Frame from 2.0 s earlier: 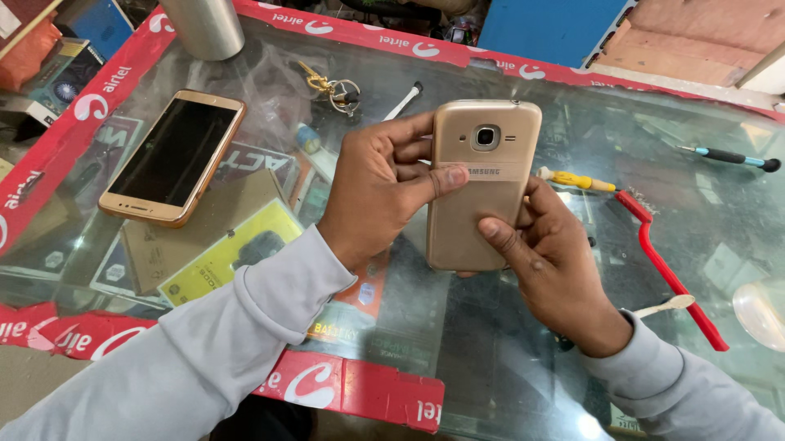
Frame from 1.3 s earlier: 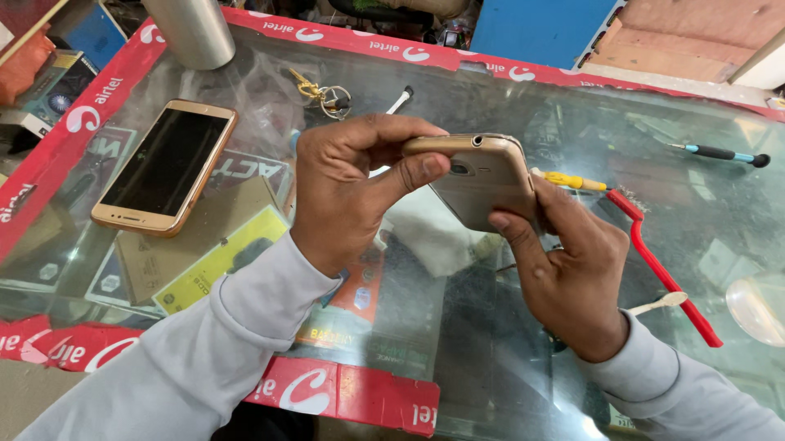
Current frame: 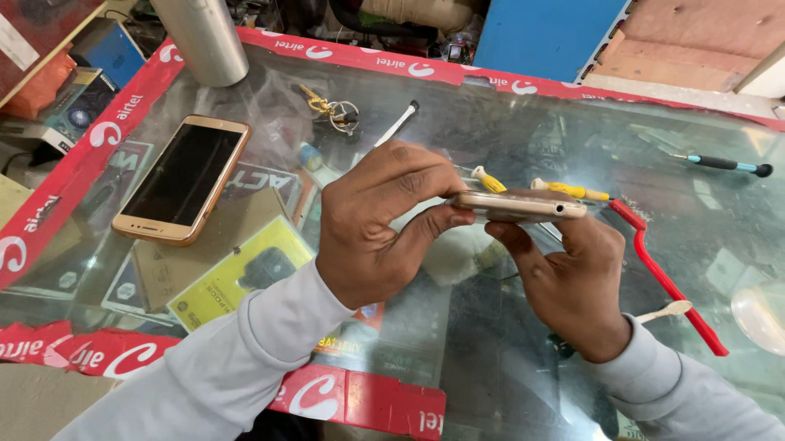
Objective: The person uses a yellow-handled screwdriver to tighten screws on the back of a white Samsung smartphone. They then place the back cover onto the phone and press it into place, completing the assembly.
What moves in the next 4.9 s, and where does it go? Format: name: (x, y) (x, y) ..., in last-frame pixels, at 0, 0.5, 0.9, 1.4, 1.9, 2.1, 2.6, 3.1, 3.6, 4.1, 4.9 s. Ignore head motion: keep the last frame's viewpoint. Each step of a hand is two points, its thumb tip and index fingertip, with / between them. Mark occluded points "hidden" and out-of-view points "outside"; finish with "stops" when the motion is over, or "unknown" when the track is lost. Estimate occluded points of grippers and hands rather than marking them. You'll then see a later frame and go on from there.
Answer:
white-gold Samsung smartphone: (515, 208) (526, 212) (502, 193) (485, 199) (492, 189) (503, 179) (490, 181) (539, 159) (518, 161) (515, 162) (473, 198)
left hand: (468, 214)/(460, 186) (475, 218)/(471, 189) (470, 206)/(456, 168) (467, 211)/(453, 186) (457, 194)/(444, 171) (457, 200)/(450, 154) (464, 226)/(472, 202) (463, 221)/(456, 171) (456, 236)/(458, 209) (459, 245)/(463, 223) (451, 183)/(452, 154)
right hand: (496, 225)/(509, 200) (502, 224)/(538, 172) (527, 206)/(538, 182) (521, 211)/(531, 185) (534, 200)/(542, 180) (547, 195)/(554, 174) (567, 186)/(500, 176) (500, 218)/(514, 167) (477, 234)/(508, 158) (474, 240)/(506, 167) (466, 255)/(487, 193)

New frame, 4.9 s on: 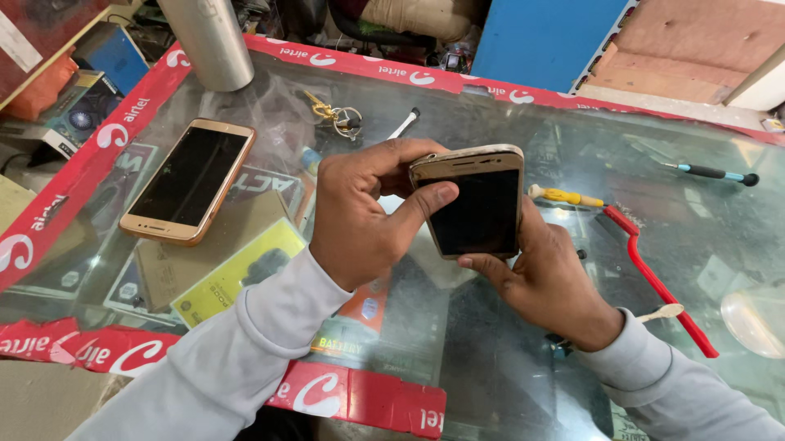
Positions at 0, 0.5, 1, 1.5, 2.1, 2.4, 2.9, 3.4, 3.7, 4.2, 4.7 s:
white-gold Samsung smartphone: (472, 203) (458, 208) (458, 215) (459, 212) (455, 210) (477, 182) (466, 185) (464, 183) stops
left hand: (451, 187)/(453, 160) (462, 214)/(457, 159) (456, 198)/(453, 170) (456, 197)/(455, 166) (458, 203)/(434, 155) (446, 195)/(427, 112) (441, 194)/(421, 114) (436, 189)/(421, 116) stops
right hand: (465, 259)/(485, 198) (471, 250)/(494, 213) (473, 258)/(489, 195) (476, 252)/(492, 200) (477, 253)/(486, 193) (476, 257)/(530, 157) (466, 256)/(514, 165) (472, 246)/(520, 176) (471, 244)/(515, 173) (470, 245)/(513, 172) (468, 244)/(509, 178)

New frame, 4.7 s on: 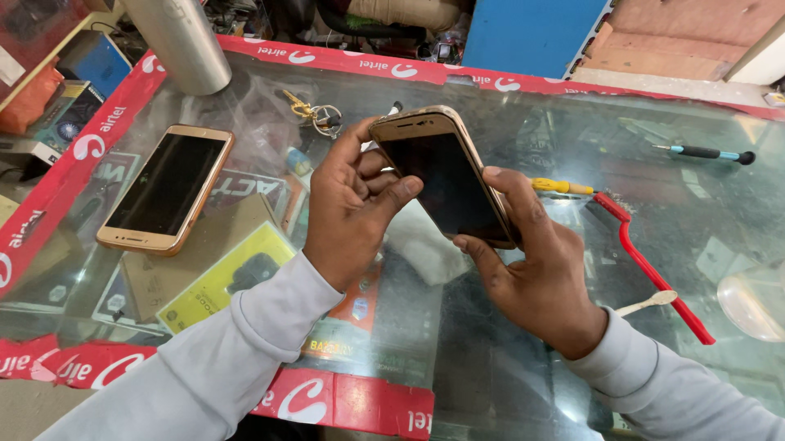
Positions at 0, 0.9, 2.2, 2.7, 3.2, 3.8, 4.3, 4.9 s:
white-gold Samsung smartphone: (444, 178) (449, 188) (458, 187) (447, 192) (311, 135) (287, 173) (285, 178) (267, 176)
yellow-handled screwdriver: (475, 183) (475, 183) (475, 183) (475, 183) (475, 183) (475, 183) (486, 189) (470, 221)
left hand: (420, 184)/(400, 116) (423, 191)/(406, 118) (439, 192)/(422, 131) (439, 182)/(417, 129) (288, 112)/(253, 74) (275, 143)/(275, 137) (277, 137)/(265, 118) (368, 159)/(354, 147)
right hand: (457, 239)/(493, 169) (457, 258)/(502, 158) (467, 237)/(481, 180) (484, 235)/(458, 201) (466, 241)/(453, 197) (463, 234)/(451, 196) (505, 205)/(483, 183) (497, 229)/(468, 209)

